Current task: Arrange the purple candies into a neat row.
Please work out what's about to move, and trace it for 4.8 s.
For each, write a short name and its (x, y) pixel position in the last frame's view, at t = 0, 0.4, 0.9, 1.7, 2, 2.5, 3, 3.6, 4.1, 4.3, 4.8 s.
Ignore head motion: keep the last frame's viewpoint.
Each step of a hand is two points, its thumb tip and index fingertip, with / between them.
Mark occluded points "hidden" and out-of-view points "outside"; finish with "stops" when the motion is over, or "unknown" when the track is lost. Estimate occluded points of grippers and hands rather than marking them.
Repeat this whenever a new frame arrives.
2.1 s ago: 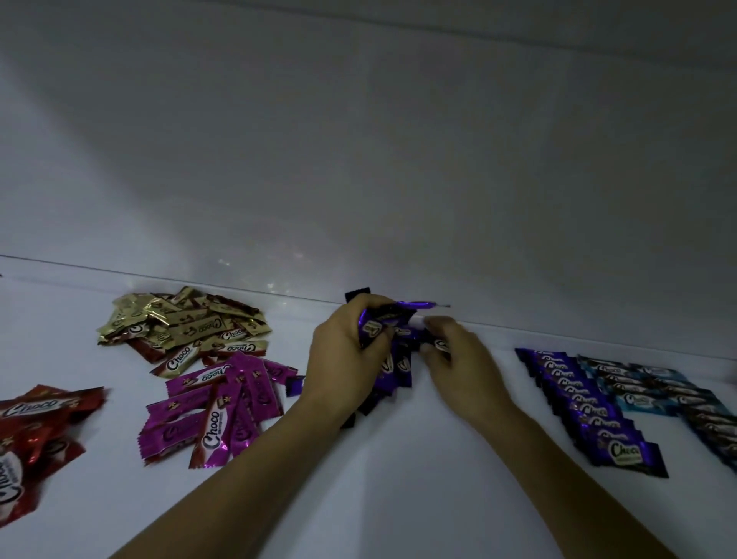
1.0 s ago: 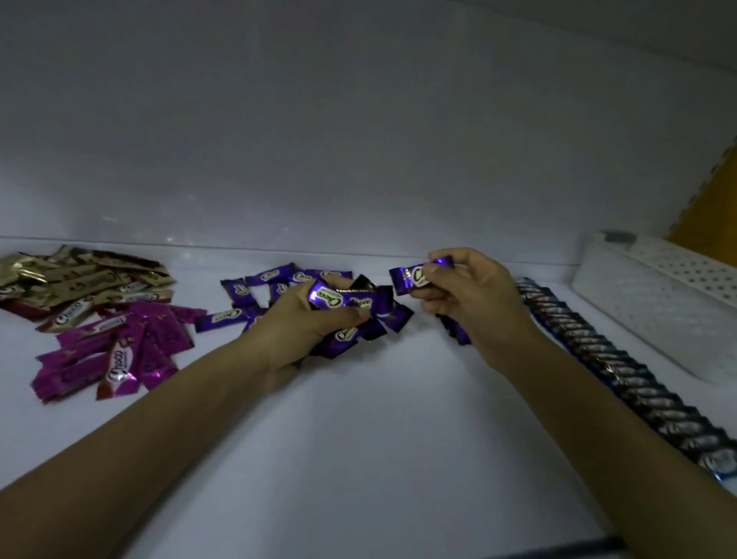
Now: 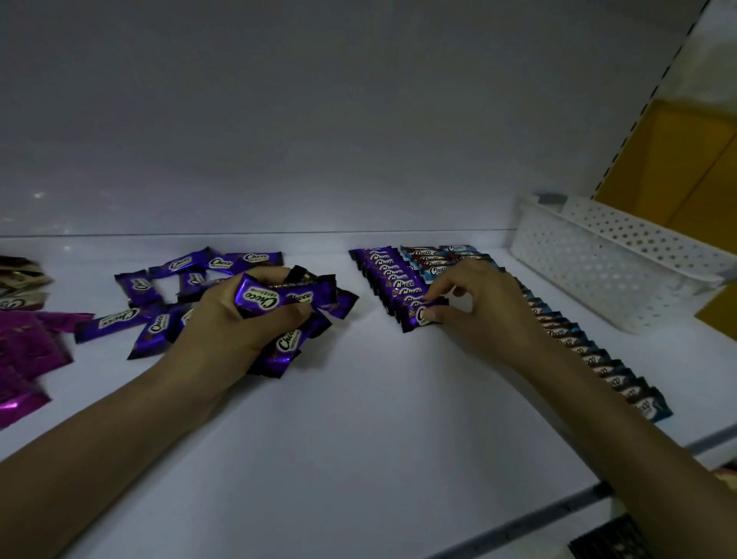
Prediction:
handful of purple candies: (290, 313) (291, 322) (288, 318) (291, 323) (291, 325) (292, 326) (304, 335) (383, 349) (373, 348) stops
purple Choco candy: hidden (344, 307) (403, 348) (395, 377) (426, 354) (431, 335) (430, 325) stops
purple Choco candy: hidden hidden hidden hidden hidden hidden hidden (464, 319) (466, 369) (464, 368) (442, 333)
left hand: (308, 306)/(301, 271) (316, 316)/(315, 279) (315, 312)/(318, 273) (319, 314)/(321, 275) (318, 316)/(322, 278) (319, 316)/(323, 280) (331, 332)/(343, 297) (410, 345)/(415, 281) (398, 336)/(407, 285) (396, 333)/(403, 286) (391, 333)/(395, 270)
right hand: (420, 313)/(425, 299) (340, 319)/(337, 308) (421, 346)/(398, 330) (406, 371)/(380, 361) (438, 349)/(421, 336) (433, 327)/(427, 318) (435, 300)/(430, 296) (458, 312)/(470, 307) (468, 350)/(446, 329) (458, 368)/(452, 352) (430, 328)/(421, 303)

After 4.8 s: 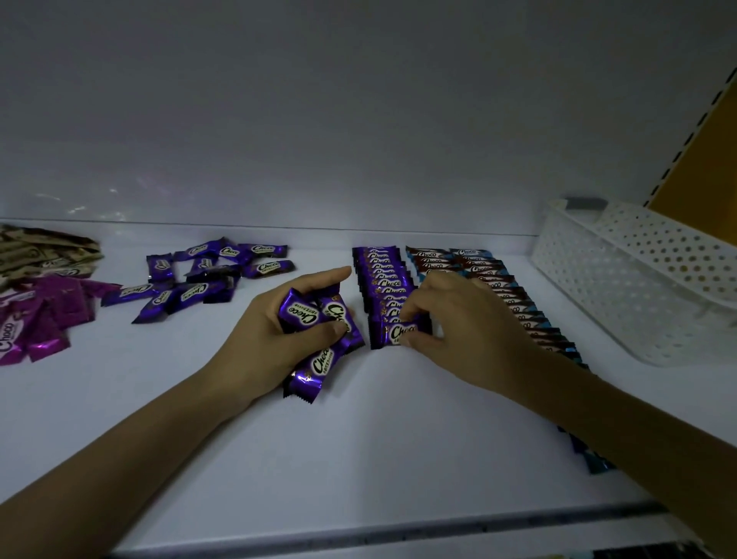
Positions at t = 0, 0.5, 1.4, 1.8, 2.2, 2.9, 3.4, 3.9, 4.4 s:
handful of purple candies: (316, 337) (314, 341) (313, 341) (314, 342) (317, 363) (320, 348) stops
purple Choco candy: hidden (334, 311) (414, 361) (406, 347) (401, 351) stops
purple Choco candy: hidden hidden hidden hidden (324, 295) (410, 380) (414, 384) (418, 350) (417, 349)
left hand: (343, 327)/(348, 268) (346, 327)/(333, 243) (341, 330)/(342, 273) (341, 331)/(334, 260) (341, 343)/(331, 255) (349, 342)/(342, 266) stops
right hand: (393, 328)/(392, 303) (331, 304)/(333, 296) (400, 365)/(409, 338) (390, 337)/(396, 319) (314, 312)/(327, 306) (410, 387)/(399, 373) (421, 399)/(421, 378) (416, 353)/(413, 333) (406, 363)/(424, 327)

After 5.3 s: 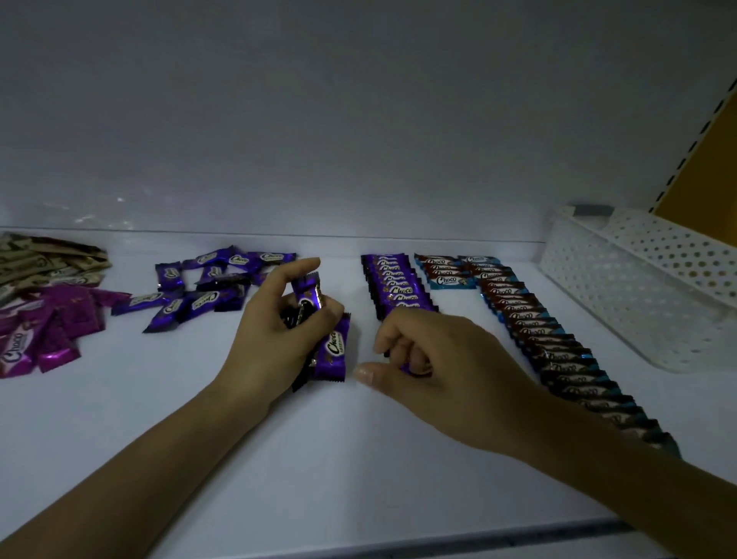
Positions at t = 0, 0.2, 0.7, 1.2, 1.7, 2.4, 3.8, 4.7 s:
handful of purple candies: (316, 330) (314, 321) (309, 333) (307, 322) (308, 322) (308, 321) (362, 352) hidden
purple Choco candy: hidden hidden (333, 313) (451, 298) (437, 297) (438, 292) (458, 361) (475, 331)
left hand: (338, 302)/(325, 257) (335, 297)/(320, 256) (347, 297)/(343, 273) (338, 297)/(335, 276) (340, 297)/(337, 277) (339, 296)/(335, 275) (408, 374)/(375, 337) (353, 280)/(354, 277)
right hand: (356, 373)/(377, 355) (346, 345)/(370, 340) (339, 321)/(348, 314) (451, 296)/(472, 304) (431, 297)/(453, 319) (439, 283)/(455, 298) (443, 358)/(481, 377) (471, 328)/(508, 343)

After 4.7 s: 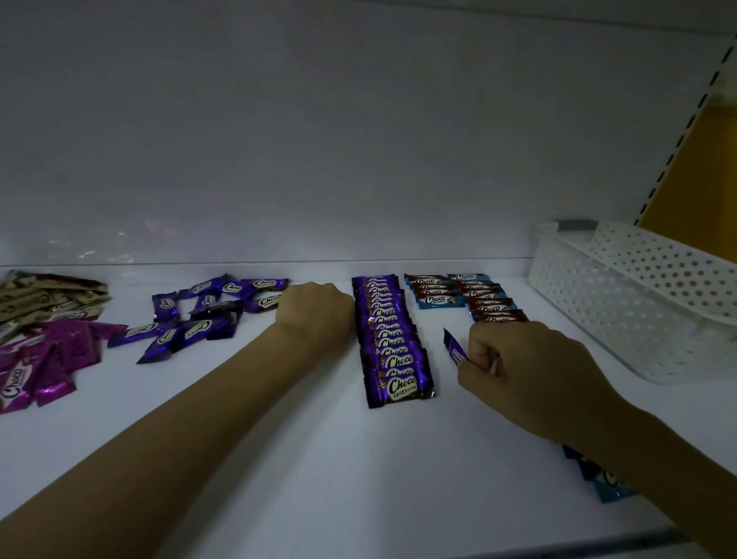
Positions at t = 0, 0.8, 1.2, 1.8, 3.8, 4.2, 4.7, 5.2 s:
handful of purple candies: hidden (303, 320) (306, 321) (313, 329) (319, 339) stops
purple Choco candy: (457, 352) (430, 421) (413, 463) (418, 452) (422, 489) (427, 496) (408, 416) (406, 417)
left hand: (342, 304)/(344, 301) (319, 333)/(319, 275) (316, 330)/(281, 256) (330, 330)/(321, 305) (358, 329)/(360, 322) stops

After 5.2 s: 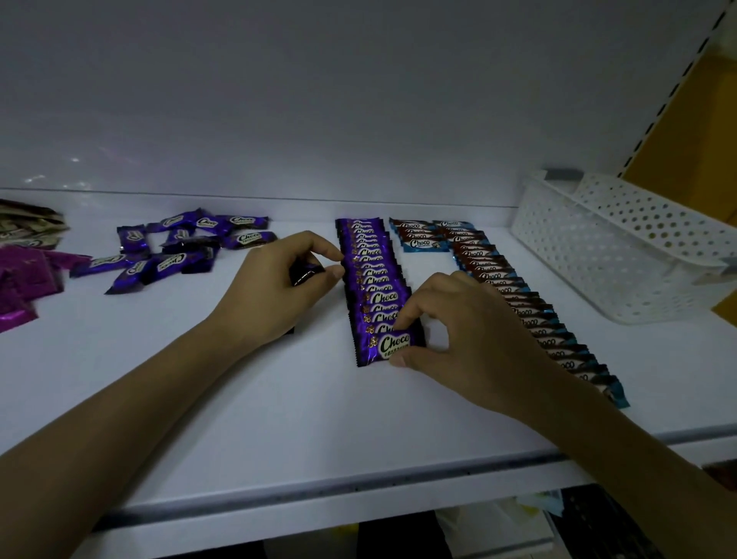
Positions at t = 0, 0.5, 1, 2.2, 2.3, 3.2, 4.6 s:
handful of purple candies: (304, 271) (284, 260) (305, 224) (308, 263) (307, 263) (310, 250) hidden
purple Choco candy: hidden hidden (330, 230) (407, 369) (400, 366) (397, 355) (395, 354)
left hand: (341, 263)/(344, 258) (296, 195)/(332, 202) (304, 194)/(345, 213) (315, 239)/(328, 251) (314, 238)/(324, 250) (328, 219)/(345, 255) (336, 238)/(338, 233)
right hand: (382, 358)/(394, 325) (294, 341)/(326, 250) (301, 235)/(301, 211) (393, 369)/(386, 345) (387, 365)/(380, 337) (390, 324)/(389, 312) (403, 375)/(385, 365)

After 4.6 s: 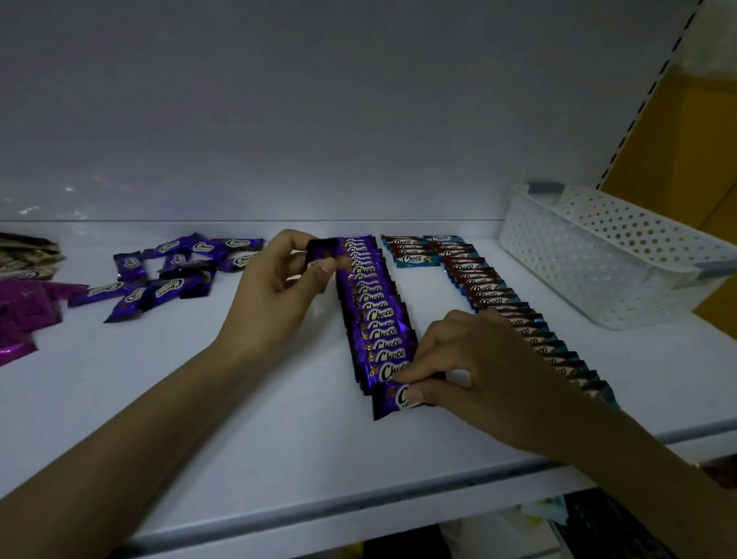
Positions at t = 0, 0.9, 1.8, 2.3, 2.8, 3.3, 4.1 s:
purple Choco candy: (407, 396) (397, 384) stops
purple Choco candy: (326, 254) (361, 284) (404, 412) (403, 406) (407, 402) stops
bunch of purple candies: (169, 273) (169, 273) (169, 273) (169, 273) (169, 273) (170, 262) (198, 261)
left hand: (331, 259)/(333, 255) (348, 268)/(338, 283) (293, 236)/(320, 253) (301, 243)/(325, 261) (323, 273)/(315, 258) (243, 275)/(182, 242) (252, 276)/(196, 241)
right hand: (402, 391)/(384, 381) (395, 304)/(394, 290) (399, 410)/(394, 395) (394, 399)/(402, 390) (379, 329)/(376, 313) (236, 234)/(223, 217) (191, 228)/(181, 242)

